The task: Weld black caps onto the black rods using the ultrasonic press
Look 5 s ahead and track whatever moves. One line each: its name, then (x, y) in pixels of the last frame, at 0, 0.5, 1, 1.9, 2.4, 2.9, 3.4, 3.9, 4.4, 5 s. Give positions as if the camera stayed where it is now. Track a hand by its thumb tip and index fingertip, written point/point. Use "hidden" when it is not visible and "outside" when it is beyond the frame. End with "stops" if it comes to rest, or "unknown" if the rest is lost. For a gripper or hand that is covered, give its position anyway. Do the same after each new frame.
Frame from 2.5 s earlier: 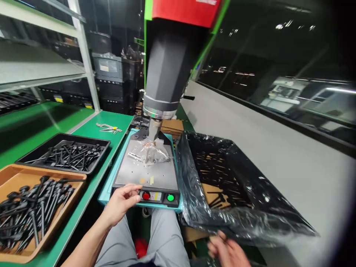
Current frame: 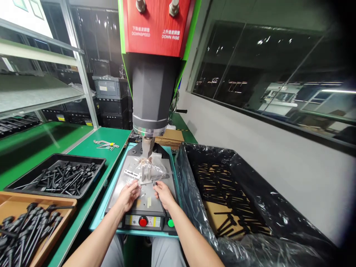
black plastic rod: (159, 197) (148, 181) (148, 167) (146, 170) stops
small black cap: (155, 184) (149, 169) (149, 159) (147, 162) stops
clear plastic film: (146, 171) (139, 178) (137, 174) (134, 174) (133, 171) (133, 171) (145, 169) stops
left hand: (139, 182)/(137, 182) (131, 179)/(130, 175) (131, 176)/(130, 173) (127, 177)/(123, 174) (124, 176)/(119, 173) (123, 178)/(119, 176) (104, 212)/(98, 206) (114, 215)/(108, 205) (115, 217)/(109, 206) (112, 211)/(106, 205)
right hand: (153, 186)/(155, 183) (148, 171)/(149, 166) (147, 162)/(148, 157) (163, 162)/(159, 165) (156, 157)/(158, 160) (156, 158)/(156, 163) (170, 201)/(172, 199) (175, 222)/(183, 209) stops

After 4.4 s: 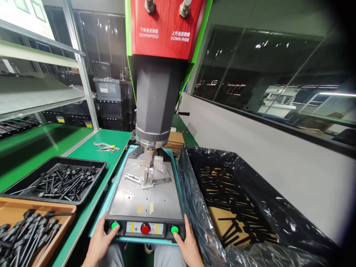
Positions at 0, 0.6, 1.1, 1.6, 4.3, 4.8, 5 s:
left hand: (116, 224)/(109, 212) (113, 217)/(106, 211) (131, 197)/(129, 196) (134, 190)/(133, 193) outside unknown
right hand: (178, 231)/(186, 215) (178, 231)/(185, 215) (183, 223)/(184, 213) (155, 177)/(154, 171) unknown

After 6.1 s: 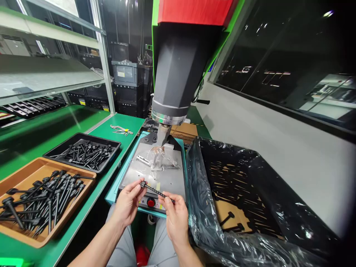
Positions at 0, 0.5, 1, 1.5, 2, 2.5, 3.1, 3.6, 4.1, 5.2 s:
black plastic rod: (156, 191) (153, 203) (155, 215) (156, 204) (158, 201) (157, 205) (156, 205) (169, 203) (163, 169) (157, 158)
small black cap: (142, 184) (148, 194) (150, 193) (152, 192) (154, 192) (155, 193) (155, 196) (168, 184) (163, 160) (159, 149)
left hand: (141, 185)/(140, 180) (148, 194)/(148, 190) (148, 196)/(151, 190) (151, 196)/(153, 190) (152, 192)/(152, 190) (152, 192)/(152, 190) (153, 196)/(153, 197) (151, 186)/(150, 183) (150, 171)/(149, 172) (143, 165)/(142, 166)
right hand: (168, 197)/(169, 197) (152, 202)/(151, 211) (152, 204)/(148, 209) (157, 203)/(152, 201) (159, 200)/(154, 197) (155, 202)/(155, 206) (157, 203)/(156, 208) (170, 183)/(166, 182) (162, 161)/(163, 159) (160, 147)/(158, 147)

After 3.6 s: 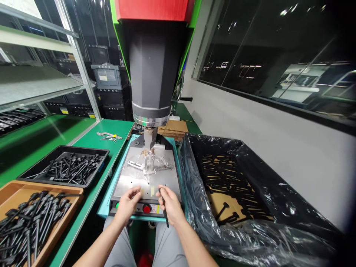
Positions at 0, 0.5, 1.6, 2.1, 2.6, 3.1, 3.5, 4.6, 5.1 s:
clear plastic film: (149, 162) (150, 163) (143, 161) (148, 161) (149, 155) (158, 157) (161, 157) (151, 161) (152, 170)
black plastic rod: (164, 208) (155, 173) (148, 162) stops
small black cap: (160, 188) (153, 163) (148, 153) stops
left hand: (143, 193)/(142, 189) (142, 176)/(141, 177) (134, 171)/(132, 173) (135, 171)/(133, 172) (139, 163)/(135, 164) (150, 167)/(144, 167) unknown
right hand: (161, 187)/(158, 186) (152, 165)/(153, 162) (149, 151)/(147, 150) (148, 151)/(150, 151) (178, 132)/(168, 131) (187, 147)/(178, 145) (174, 158)/(175, 160) (170, 169)/(175, 167) (175, 169)/(174, 171)

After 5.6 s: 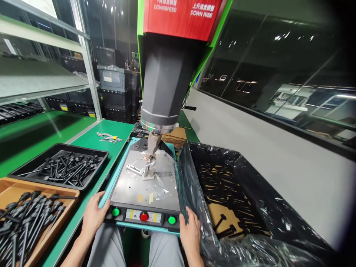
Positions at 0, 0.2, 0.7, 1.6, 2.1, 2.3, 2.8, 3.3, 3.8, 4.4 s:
clear plastic film: (152, 177) (152, 177) (152, 177) (152, 177) (152, 177) (155, 174) (158, 176) (158, 176) (157, 169) (161, 169)
left hand: (111, 198)/(106, 192) (113, 210)/(108, 200) (115, 212)/(110, 199) (124, 186)/(121, 178) (141, 162)/(139, 158) (146, 154)/(145, 157) (141, 150)/(140, 155) (138, 143)/(139, 153) (147, 148)/(143, 143) (144, 147)/(143, 145)
right hand: (182, 212)/(185, 206) (176, 222)/(182, 212) (176, 223)/(182, 211) (182, 211)/(180, 205) (180, 185)/(168, 186) (173, 185)/(170, 185) (180, 182)/(179, 180) (187, 183)/(174, 181) (175, 170)/(174, 170) (185, 164)/(184, 164)

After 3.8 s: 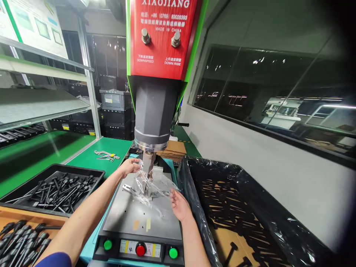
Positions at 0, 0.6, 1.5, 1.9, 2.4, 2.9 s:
clear plastic film: (154, 189) (158, 189) (155, 190) (155, 197) (162, 196) (159, 193)
left hand: (143, 166)/(139, 161) (140, 166)/(139, 163) (135, 163)/(134, 168) (136, 168)/(133, 174) (138, 167)/(136, 171) (138, 166)/(139, 165)
right hand: (173, 190)/(172, 190) (182, 183)/(182, 183) (178, 195)/(176, 195) (180, 193)/(179, 195) (158, 191)/(155, 190) (146, 177)/(146, 175)

